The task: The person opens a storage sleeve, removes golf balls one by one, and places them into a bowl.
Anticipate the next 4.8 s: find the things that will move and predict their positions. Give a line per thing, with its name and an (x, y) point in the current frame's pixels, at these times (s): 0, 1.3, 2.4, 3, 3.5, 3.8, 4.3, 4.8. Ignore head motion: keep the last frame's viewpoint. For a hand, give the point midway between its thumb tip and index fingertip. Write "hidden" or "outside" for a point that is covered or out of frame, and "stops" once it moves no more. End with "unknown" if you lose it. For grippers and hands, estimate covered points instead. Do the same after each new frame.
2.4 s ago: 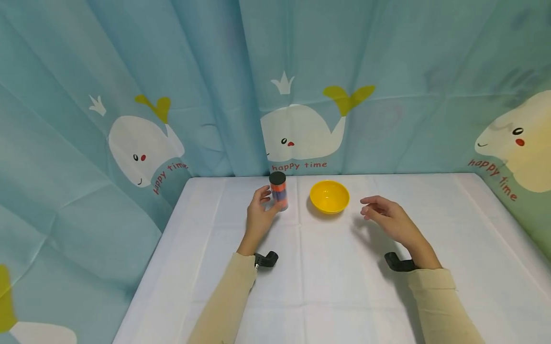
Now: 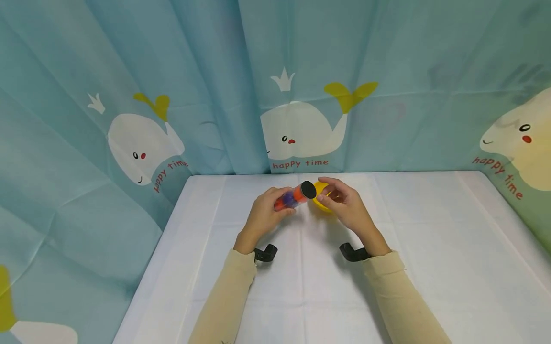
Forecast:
clear plastic tube: (292, 198) (289, 204) (285, 210) (283, 215) (282, 214) (272, 200) (267, 194) (263, 195)
black tube cap: (308, 189) (310, 198) (307, 204) (305, 207) (305, 207) (322, 192) (309, 195) (296, 204)
orange golf ball: (299, 194) (300, 201) (297, 207) (296, 212) (295, 211) (283, 194) (277, 187) (273, 188)
blue golf ball: (289, 200) (287, 205) (282, 211) (281, 216) (281, 215) (270, 202) (264, 196) (260, 196)
orange golf ball: (280, 204) (274, 206) (270, 212) (269, 217) (268, 217) (258, 207) (253, 202) (248, 202)
left hand: (294, 201) (288, 208) (285, 215) (283, 220) (282, 220) (272, 206) (267, 199) (263, 200)
right hand: (318, 189) (309, 201) (306, 208) (304, 212) (305, 210) (321, 195) (309, 198) (297, 206)

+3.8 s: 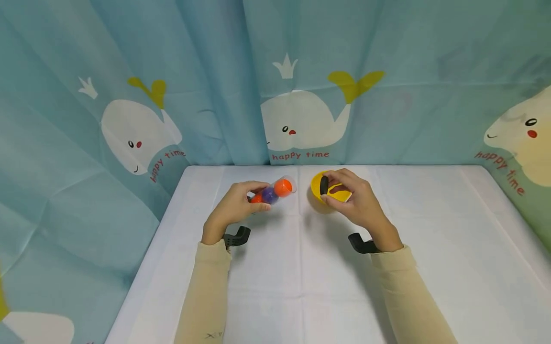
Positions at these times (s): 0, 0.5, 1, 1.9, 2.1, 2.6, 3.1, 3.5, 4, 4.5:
clear plastic tube: (272, 193) (267, 187) (263, 187) (249, 184) (249, 184) (251, 184) (253, 186) (261, 188) (272, 191) (282, 192)
black tube cap: (324, 185) (311, 189) (297, 197) (278, 197) (279, 197) (270, 199) (270, 199) (270, 199) (270, 199) hidden
orange golf ball: (283, 187) (277, 180) (273, 181) (260, 176) (260, 176) (261, 177) (264, 179) (273, 183) (285, 186) (296, 189)
blue golf ball: (269, 195) (264, 189) (260, 189) (247, 186) (247, 186) (249, 186) (250, 188) (258, 189) (269, 192) (279, 193)
orange golf ball: (257, 200) (252, 195) (248, 195) (235, 193) (235, 192) (237, 192) (238, 192) (246, 193) (256, 193) (265, 195)
left hand: (272, 199) (266, 192) (263, 192) (249, 188) (249, 188) (250, 188) (252, 189) (260, 192) (271, 194) (280, 196)
right hand: (322, 189) (310, 191) (297, 200) (279, 198) (280, 198) (283, 197) (283, 197) (288, 193) (305, 191) (312, 191)

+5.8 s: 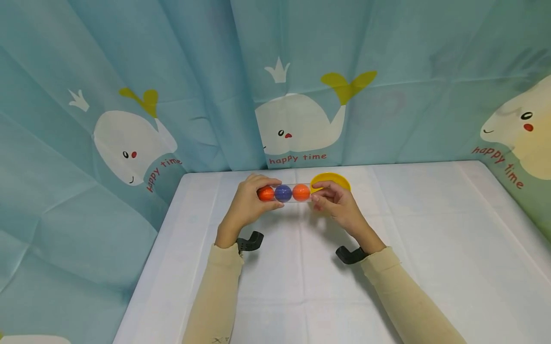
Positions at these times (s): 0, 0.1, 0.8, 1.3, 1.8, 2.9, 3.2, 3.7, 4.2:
orange golf ball: (301, 192) (301, 192) (308, 192) (311, 192) (315, 192) (325, 185) (329, 183) (338, 178) (346, 178)
blue golf ball: (283, 193) (284, 193) (291, 192) (294, 192) (295, 192) (293, 191) (292, 191) (281, 192) (281, 192)
right hand: (312, 193) (312, 194) (312, 195) (311, 195) (314, 195) (325, 187) (329, 185) (339, 179) (345, 178)

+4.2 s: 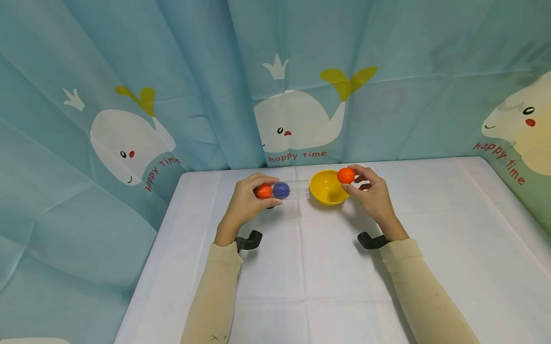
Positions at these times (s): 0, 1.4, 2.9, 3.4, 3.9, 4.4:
orange golf ball: (346, 176) (340, 183) (325, 188) (325, 188) hidden hidden
blue golf ball: (281, 190) (281, 191) (282, 191) (283, 190) (290, 191) (305, 191)
orange golf ball: (265, 191) (265, 192) (266, 192) (266, 192) (272, 191) (287, 191)
right hand: (345, 176) (340, 184) (348, 177) (329, 182) (315, 192) (312, 192)

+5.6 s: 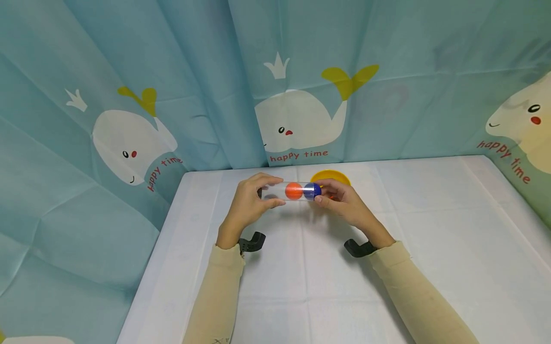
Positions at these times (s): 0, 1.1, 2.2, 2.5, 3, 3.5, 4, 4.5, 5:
blue golf ball: (313, 191) (315, 190) (319, 189) (321, 187) (329, 181) (338, 178) (342, 176) (345, 178) (348, 178)
right hand: (315, 194) (315, 193) (320, 192) (323, 189) (330, 185) (340, 179) (345, 177) (347, 179) (350, 179)

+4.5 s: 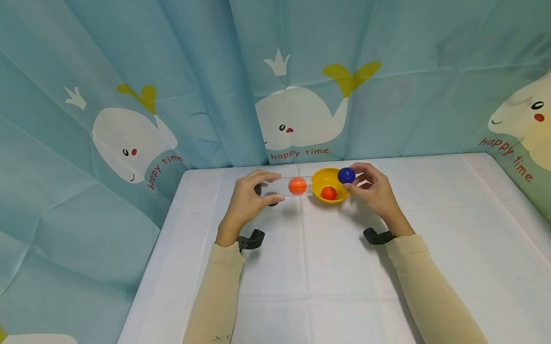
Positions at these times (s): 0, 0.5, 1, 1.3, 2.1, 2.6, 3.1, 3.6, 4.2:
blue golf ball: (346, 176) (349, 176) (348, 179) (347, 179) (345, 180) (345, 181) (325, 189) stops
right hand: (348, 177) (351, 177) (350, 179) (350, 181) (347, 182) (346, 183) (350, 181) (348, 176) (323, 187)

